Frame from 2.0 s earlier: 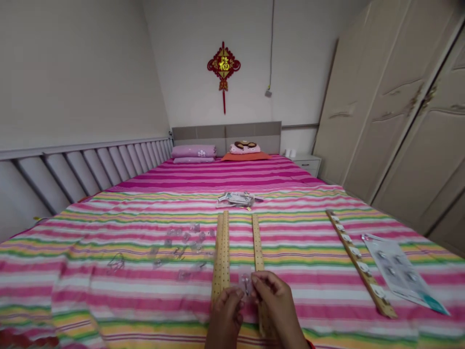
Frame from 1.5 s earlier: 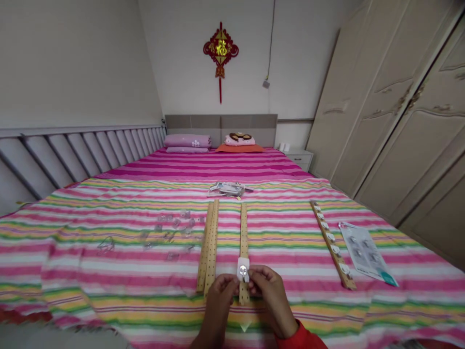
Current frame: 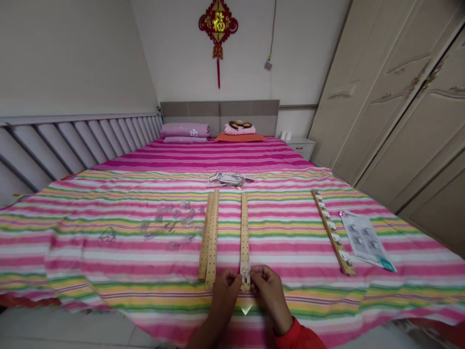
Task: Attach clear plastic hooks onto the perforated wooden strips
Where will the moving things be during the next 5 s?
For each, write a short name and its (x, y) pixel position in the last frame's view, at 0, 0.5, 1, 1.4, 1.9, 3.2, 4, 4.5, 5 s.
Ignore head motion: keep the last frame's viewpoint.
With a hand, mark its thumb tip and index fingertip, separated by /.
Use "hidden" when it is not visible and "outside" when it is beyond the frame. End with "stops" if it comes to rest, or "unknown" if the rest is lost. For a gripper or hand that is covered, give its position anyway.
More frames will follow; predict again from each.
clear plastic adhesive hook: (174, 245) (174, 245) (174, 245) (174, 245) (174, 245) (166, 250) (163, 252) (157, 251) (165, 246)
left hand: (241, 274)/(238, 281) (241, 275)/(237, 281) (244, 272)/(240, 279) (245, 271)/(243, 282) (244, 285)/(241, 288) (170, 250)/(168, 244) (168, 251)/(166, 244) (163, 248)/(164, 244) (158, 238)/(168, 237)
right hand: (248, 269)/(251, 272) (249, 271)/(251, 271) (249, 268)/(250, 272) (250, 267)/(251, 270) (256, 267)/(256, 273) (254, 263)/(253, 270) (188, 239)/(184, 241) (191, 238)/(186, 240) (188, 234)/(182, 233)

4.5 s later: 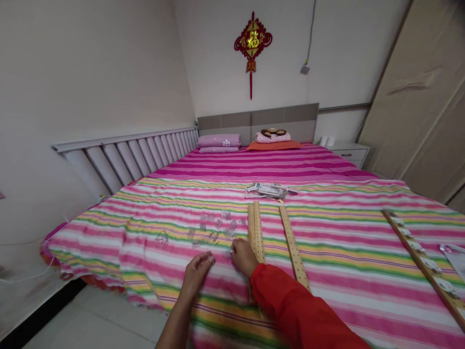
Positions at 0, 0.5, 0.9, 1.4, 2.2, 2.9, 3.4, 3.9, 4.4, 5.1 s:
clear plastic adhesive hook: (206, 260) (216, 257) (246, 249) (316, 282) (309, 269) (301, 269) (301, 271) stops
left hand: (212, 258)/(211, 254) (209, 248)/(217, 247) (249, 252)/(244, 239) (314, 279)/(316, 281) (306, 259)/(304, 264) (297, 266)/(293, 264) (294, 266)/(292, 266) (294, 267)/(290, 265) (259, 261)/(255, 261) (224, 248)/(225, 247)
right hand: (236, 251)/(231, 252) (237, 247)/(230, 245) (265, 265)/(265, 277) (321, 272)/(313, 272) (312, 258)/(316, 263) (304, 263)/(308, 265) (304, 264)/(309, 267) (300, 262)/(308, 264) (308, 260)/(312, 268) (309, 261)/(312, 269)

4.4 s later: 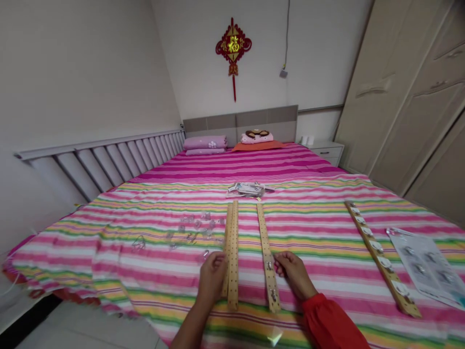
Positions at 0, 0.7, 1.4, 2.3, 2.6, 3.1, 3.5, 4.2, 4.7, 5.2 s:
clear plastic adhesive hook: (206, 254) (199, 251) (245, 256) (268, 255) (271, 249) (267, 239) (266, 243) stops
left hand: (229, 256)/(227, 257) (199, 247)/(200, 246) (247, 250)/(250, 247) (260, 249)/(266, 237) (267, 248)/(264, 249) (265, 238)/(263, 239) (262, 241)/(263, 241) (262, 242)/(261, 242) (263, 239)/(259, 240) (169, 245)/(168, 245)
right hand: (274, 252)/(278, 259) (274, 253)/(278, 260) (265, 251)/(265, 264) (277, 257)/(282, 269) (279, 251)/(282, 262) (272, 240)/(277, 249) (271, 242)/(275, 250) (270, 242)/(274, 251) (271, 238)/(278, 250) (273, 239)/(280, 252)

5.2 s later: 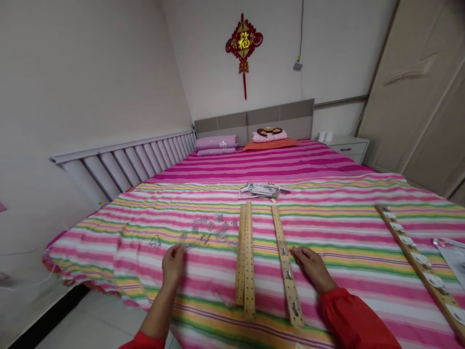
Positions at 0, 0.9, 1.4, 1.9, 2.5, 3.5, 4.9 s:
clear plastic adhesive hook: (184, 247) (201, 245) (255, 249) (289, 284) (300, 274) (282, 231) (280, 233)
left hand: (183, 246)/(182, 246) (195, 249)/(194, 248) (250, 254)/(249, 249) (280, 301)/(296, 296) (292, 292)/(297, 287) (278, 230)/(278, 229) (277, 232)/(275, 235)
right hand: (292, 246)/(300, 260) (295, 245)/(301, 258) (300, 254)/(301, 265) (303, 287)/(300, 299) (309, 274)/(312, 283) (284, 226)/(289, 232) (283, 228)/(288, 234)

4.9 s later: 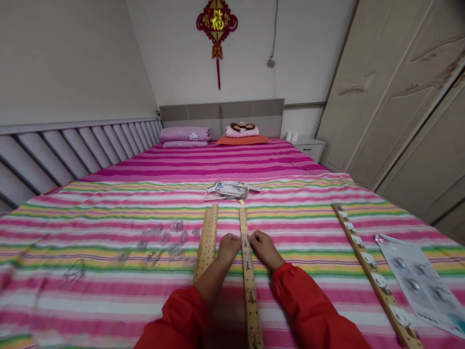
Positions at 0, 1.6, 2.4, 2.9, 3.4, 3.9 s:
clear plastic adhesive hook: (124, 257) (117, 262) (204, 277) (227, 294) (240, 274) (246, 251)
left hand: (243, 241)/(241, 244) (109, 268)/(103, 278) (194, 296)/(191, 299) (216, 304)/(216, 309) (229, 290)/(226, 281) (245, 257)/(240, 254)
right hand: (249, 236)/(254, 243) (261, 262)/(263, 269) (239, 288)/(233, 275) (248, 310)/(234, 309) (247, 292)/(247, 289) (250, 264)/(254, 257)

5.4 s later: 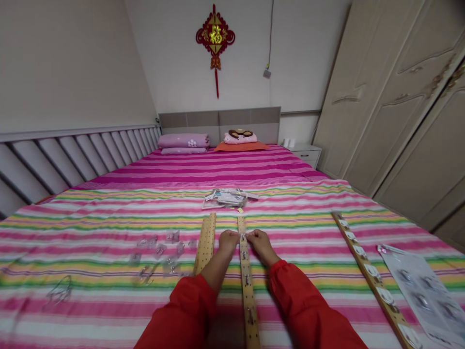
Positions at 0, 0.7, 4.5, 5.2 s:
clear plastic adhesive hook: (243, 237) (243, 238) (242, 267) (242, 267)
clear plastic adhesive hook: hidden hidden (210, 341) outside
left hand: (240, 236)/(238, 237) (242, 237)/(238, 239) (207, 330)/(206, 327) outside

